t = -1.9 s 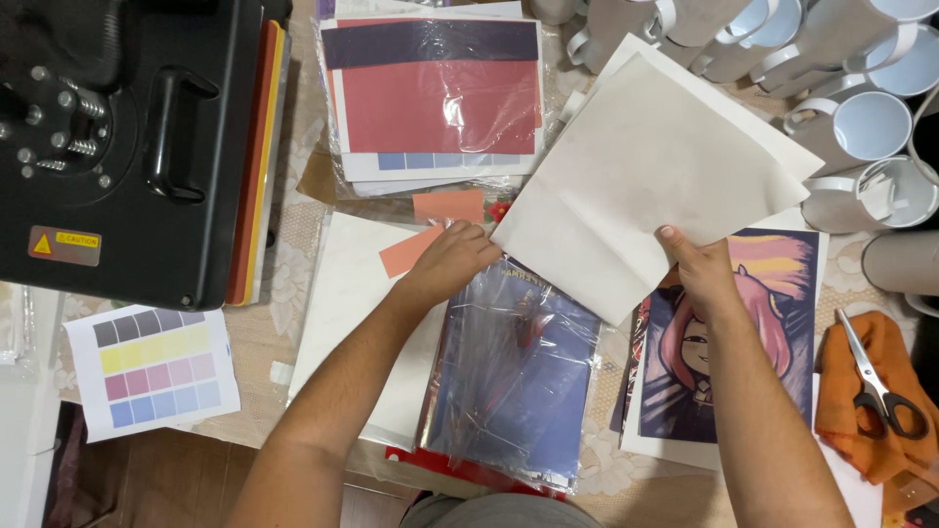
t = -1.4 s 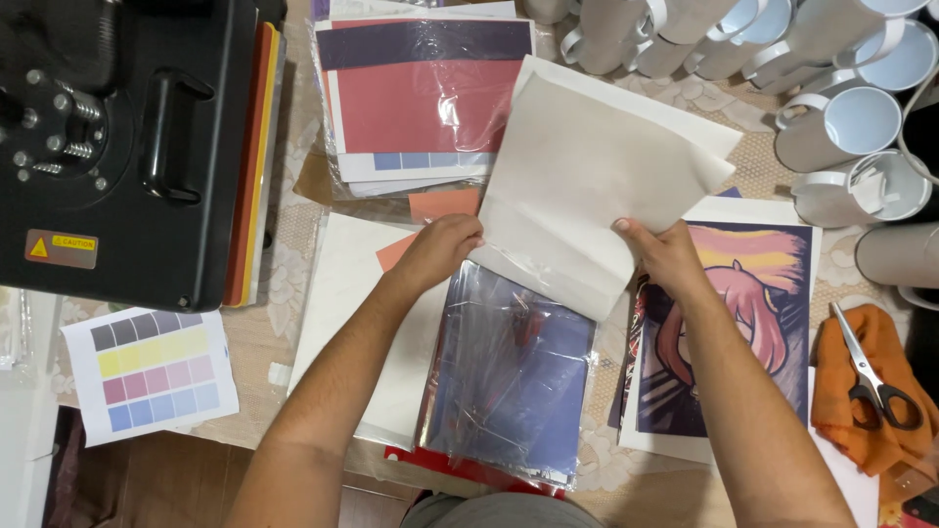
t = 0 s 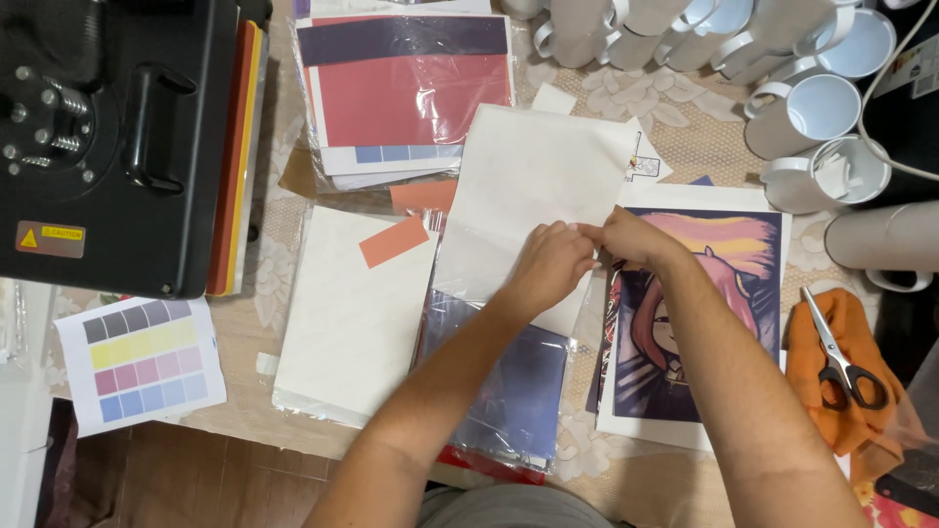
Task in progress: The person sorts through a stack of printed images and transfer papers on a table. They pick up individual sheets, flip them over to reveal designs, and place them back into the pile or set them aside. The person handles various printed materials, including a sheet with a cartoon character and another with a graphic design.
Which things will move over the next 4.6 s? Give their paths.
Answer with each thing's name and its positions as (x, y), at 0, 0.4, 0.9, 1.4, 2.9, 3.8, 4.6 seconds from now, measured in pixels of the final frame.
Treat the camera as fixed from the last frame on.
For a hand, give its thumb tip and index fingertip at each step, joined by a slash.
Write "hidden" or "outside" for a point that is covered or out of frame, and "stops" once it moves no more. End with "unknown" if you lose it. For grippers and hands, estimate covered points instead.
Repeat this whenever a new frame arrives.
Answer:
white transfer paper sheets: (534, 213) (536, 218) (527, 218) (518, 239) (498, 371) (491, 365) (491, 365)
left hand: (597, 262)/(581, 263) (599, 260)/(596, 261) (597, 262)/(596, 264) (591, 247)/(593, 254) (492, 229)/(494, 231) (525, 356)/(508, 306) (639, 374)/(613, 335)
right hand: (572, 232)/(575, 234) (606, 139)/(614, 132) (561, 155)/(559, 148) (556, 173)/(550, 171) (525, 296)/(534, 288) (522, 355)/(529, 318) (711, 350)/(772, 331)

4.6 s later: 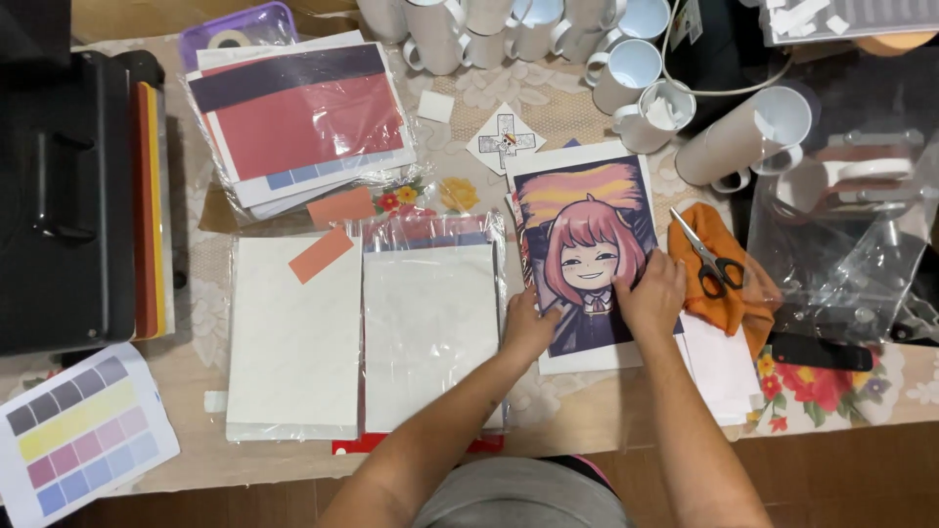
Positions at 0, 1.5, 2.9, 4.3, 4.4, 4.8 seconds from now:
pink-haired cartoon girl print: (590, 257) (612, 288) (596, 261) (509, 293) (504, 291) (522, 298)
orange paper strip: (320, 254) (379, 126) (430, 103) stops
left hand: (562, 310)/(535, 287) (355, 144)/(340, 133) (244, 394)/(240, 392) (247, 404)/(242, 412) (255, 403)/(246, 407) (241, 399)/(240, 402)
right hand: (619, 278)/(659, 248) (642, 348)/(659, 339) (592, 302)/(569, 295) (534, 321)/(532, 307) (532, 318)/(531, 307) (546, 324)/(547, 316)

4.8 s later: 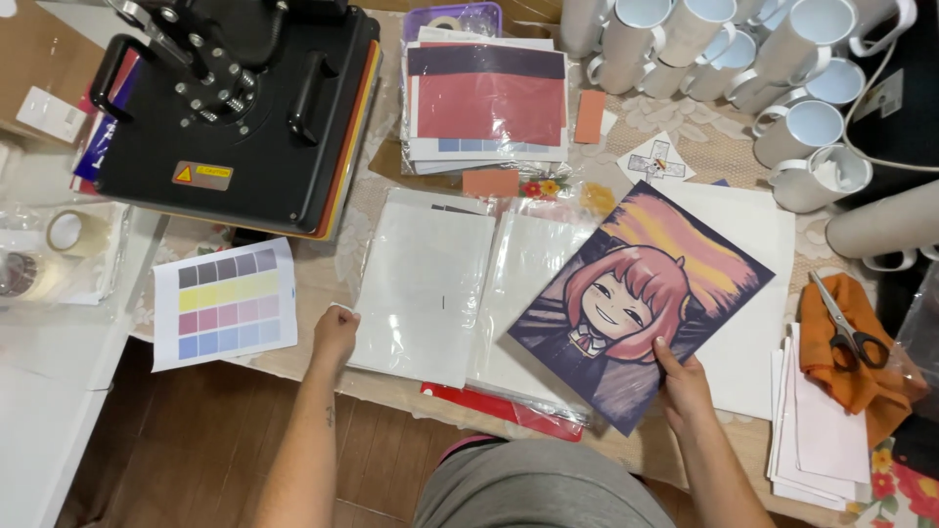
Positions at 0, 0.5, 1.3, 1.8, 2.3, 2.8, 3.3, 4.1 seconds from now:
pink-haired cartoon girl print: (640, 305) (671, 285) (751, 267) (727, 159) (642, 126) (644, 116) (622, 130) (600, 165)
red binder with clear plastic sleeves: (483, 305) (482, 305) (477, 300) (482, 306) (482, 278) (482, 282) (481, 289) (477, 293)
left hand: (356, 317)/(352, 320) (422, 326)/(422, 306) (543, 301)/(549, 278) (559, 236)/(560, 231) (565, 241)/(560, 234) (570, 240)/(562, 238) (575, 245)/(572, 233) (518, 241)/(518, 235)
right hand: (657, 336)/(656, 331) (686, 327)/(679, 313) (723, 332)/(719, 326) (687, 222)/(684, 220) (631, 181)/(630, 181) (636, 179)/(635, 179) (625, 186)/(623, 188) (639, 197)/(638, 201)

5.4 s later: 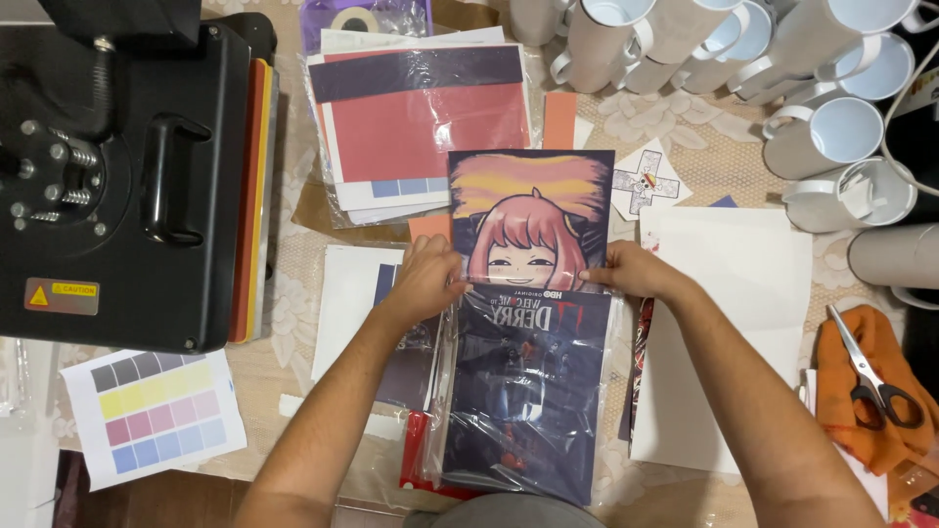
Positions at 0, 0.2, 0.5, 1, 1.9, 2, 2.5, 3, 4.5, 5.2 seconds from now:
pink-haired cartoon girl print: (530, 242) (533, 242) (531, 246) (547, 254) hidden hidden hidden hidden hidden hidden
red binder with clear plastic sleeves: (443, 364) (445, 361) (446, 363) (446, 362) (447, 370) (444, 371) (447, 370) (440, 380) (423, 401) (445, 389)
left hand: (467, 289)/(452, 282) (487, 290)/(468, 281) (494, 285)/(481, 280) (531, 280)/(522, 278) (531, 273)/(535, 271) (529, 276)/(533, 273) (480, 269)/(476, 266) (471, 293)/(465, 271) (478, 491)/(493, 461) (329, 366)/(326, 348)
right hand: (587, 271)/(585, 274) (572, 227)/(588, 201) (569, 160)/(569, 144) (587, 194)/(581, 173) (568, 300)/(558, 291) (570, 300)/(562, 293) (569, 315)/(573, 297) (608, 354)/(632, 330) (562, 447)/(550, 433) (558, 428)/(607, 397)

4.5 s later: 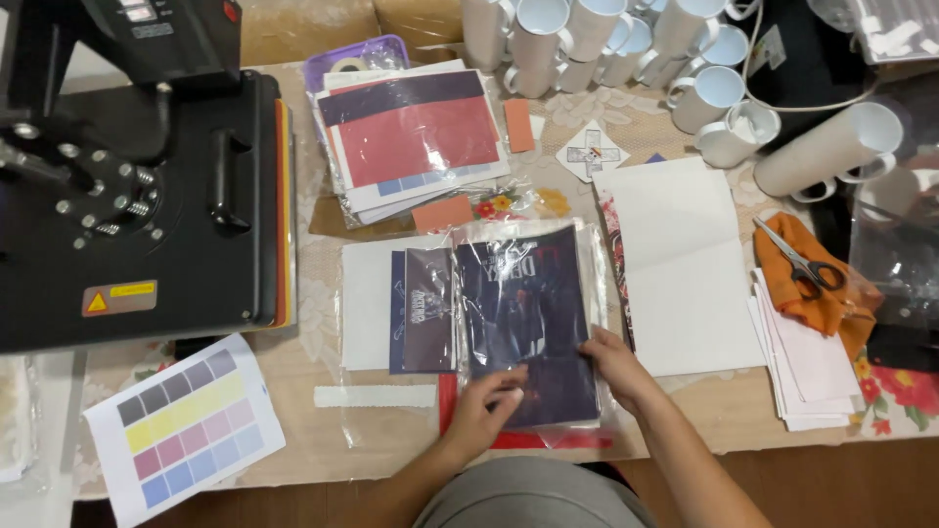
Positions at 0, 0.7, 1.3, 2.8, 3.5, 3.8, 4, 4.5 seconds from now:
red binder with clear plastic sleeves: (455, 326) (467, 338) (459, 350) stops
long folded zombie head print: (682, 267) (682, 267) (682, 267) (597, 191) (512, 268) (506, 243) (497, 239) (556, 299)
left hand: (517, 390)/(523, 373) (356, 352)/(349, 341) (489, 388)/(474, 339) (499, 201)/(508, 199) (369, 162)/(375, 164) (402, 155)/(405, 153) (369, 134)/(373, 152) (362, 372)/(351, 373)
right hand: (578, 346)/(565, 340) (571, 346)/(605, 316) (606, 326)/(610, 321) (736, 178)/(731, 152) (690, 437)/(694, 397) (642, 409)/(632, 405) (713, 377)/(705, 366) (805, 227)/(794, 214)

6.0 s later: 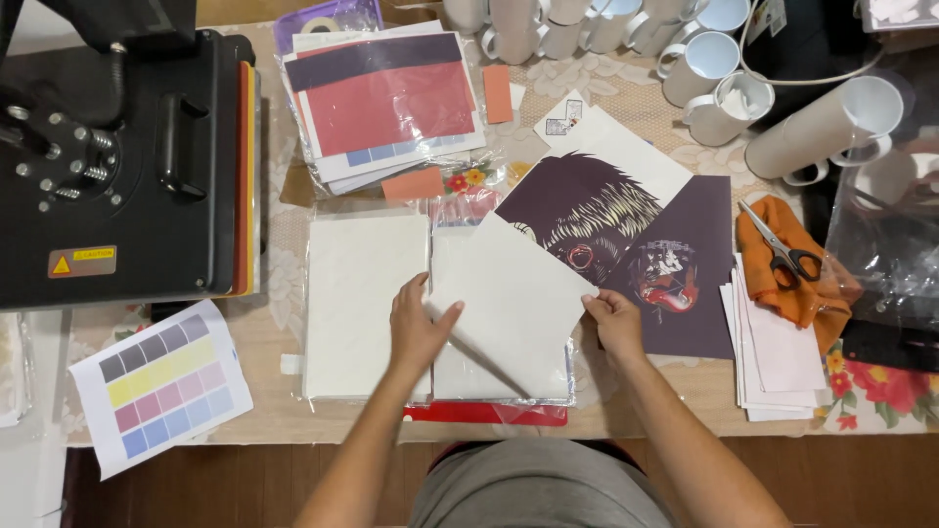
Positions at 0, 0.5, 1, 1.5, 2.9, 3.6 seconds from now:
long folded zombie head print: (550, 264) (500, 284) (501, 269) (496, 271) (500, 301) (490, 296)
left hand: (469, 311)/(438, 282) (440, 382)/(434, 391) (443, 364)/(438, 374) (492, 289)/(475, 251) (427, 226)/(462, 248) (447, 228)/(446, 225)
right hand: (581, 298)/(586, 292) (555, 303)/(563, 297) (558, 278)/(566, 280) (550, 257)/(565, 269) (550, 256)/(539, 262) (560, 273)/(557, 278)

